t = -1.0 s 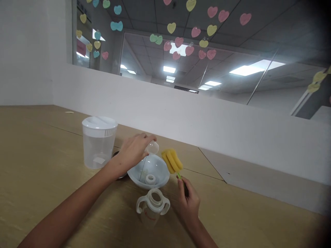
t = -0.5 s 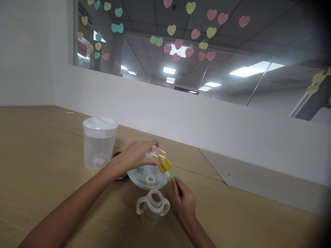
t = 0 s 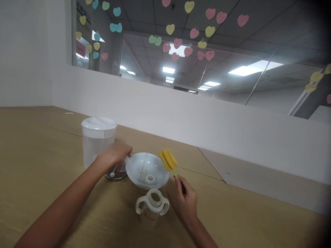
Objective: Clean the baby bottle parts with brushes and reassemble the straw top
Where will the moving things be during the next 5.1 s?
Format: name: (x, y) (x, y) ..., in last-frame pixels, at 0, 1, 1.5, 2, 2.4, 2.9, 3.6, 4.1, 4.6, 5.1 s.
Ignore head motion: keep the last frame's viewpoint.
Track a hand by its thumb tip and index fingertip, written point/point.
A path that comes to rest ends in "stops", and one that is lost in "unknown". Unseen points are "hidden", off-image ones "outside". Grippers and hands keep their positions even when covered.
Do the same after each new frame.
yellow sponge brush with green handle: (170, 165) (167, 166) (166, 166) (165, 167) (165, 166) (164, 167) (163, 168) (162, 168) (162, 168) (164, 165)
clear silicone nipple: (142, 178) (142, 178) (142, 178) (142, 178) (142, 176) (142, 174) (142, 171) (143, 170) (147, 163) (152, 153)
left hand: (116, 170)/(128, 157) (116, 167)/(121, 159) (120, 169)/(126, 161) (123, 168)/(127, 161) (145, 171)/(146, 168) (142, 174)/(141, 171) (140, 174)/(141, 170) (142, 172)/(141, 168) unknown

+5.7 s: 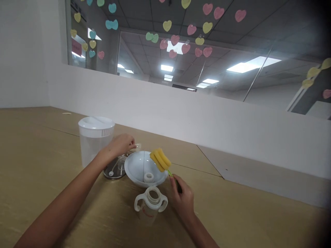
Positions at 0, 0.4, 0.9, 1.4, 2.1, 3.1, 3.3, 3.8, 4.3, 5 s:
clear silicone nipple: (137, 147) (119, 168) (119, 171) (119, 171) (119, 171) (119, 171) (119, 171) (119, 171) hidden hidden
white screw ring: (149, 177) (149, 177) (149, 177) (149, 177) (152, 145) (154, 152) (148, 147) (131, 149) (118, 167) (120, 167)
left hand: (136, 146)/(132, 148) (116, 166)/(117, 165) (119, 169)/(119, 167) (145, 164)/(143, 162) (153, 148)/(151, 149) (152, 157)/(159, 147) (148, 153)/(157, 145) (128, 152)/(135, 146) (119, 169)/(123, 162) (121, 168)/(124, 163)

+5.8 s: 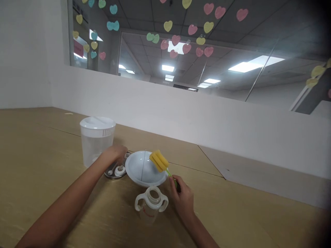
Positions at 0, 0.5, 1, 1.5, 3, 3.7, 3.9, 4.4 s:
yellow sponge brush with green handle: (163, 165) (164, 165) (162, 161) (160, 157) (156, 160) (172, 169) (166, 163) (168, 172)
baby bottle with white handles: (151, 205) (153, 208) (145, 144) (143, 142) (145, 141) (153, 165) (166, 190) (155, 205)
left hand: (120, 167)/(123, 162) (149, 223)/(162, 205) (152, 153)/(153, 139) (145, 145)/(150, 137) (146, 146)/(156, 145) (161, 168)/(160, 149) (173, 199)/(174, 164) (161, 218)/(163, 173)

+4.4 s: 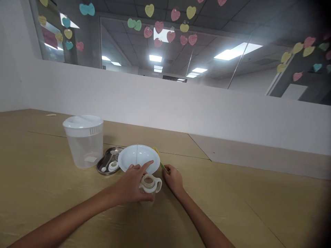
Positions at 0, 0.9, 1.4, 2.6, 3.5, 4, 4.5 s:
yellow sponge brush with green handle: (160, 161) (153, 151) stops
clear silicone nipple: hidden hidden (113, 159) (124, 153) stops
thin wire straw brush: (137, 154) (137, 154) (133, 157) (133, 137) (125, 144) stops
left hand: (153, 200)/(154, 162) (112, 153)/(111, 160) (113, 155)/(109, 163) (126, 166)/(128, 154) stops
right hand: (166, 170)/(163, 168) (167, 167)/(168, 160) (139, 156)/(136, 157) (128, 148)/(126, 149) (129, 149)/(123, 151) stops

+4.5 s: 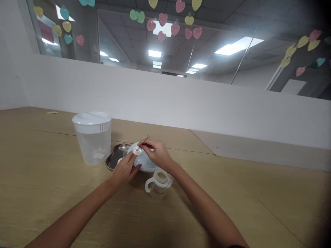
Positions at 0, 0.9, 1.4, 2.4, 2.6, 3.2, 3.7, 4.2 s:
clear silicone nipple: (137, 150) (137, 151) (138, 152) (138, 160) stops
thin wire straw brush: (144, 141) (141, 144) (136, 143) (140, 155) (139, 156) (139, 158) hidden hidden
left hand: (140, 164)/(141, 151) (140, 164)/(140, 153) (141, 166)/(142, 155) (139, 162)/(142, 160) (139, 163)/(142, 162) (139, 163)/(142, 162) stops
right hand: (143, 145)/(138, 147) (141, 147)/(137, 149) (139, 146)/(138, 143) (138, 149)/(133, 149) (138, 151)/(132, 150) (136, 152)/(131, 152) (136, 154)/(129, 156) (137, 155)/(137, 160)

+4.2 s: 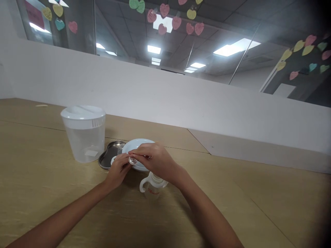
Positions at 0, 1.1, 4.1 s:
right hand: (132, 155)/(131, 160) (143, 137)/(138, 141) (159, 209)/(147, 196)

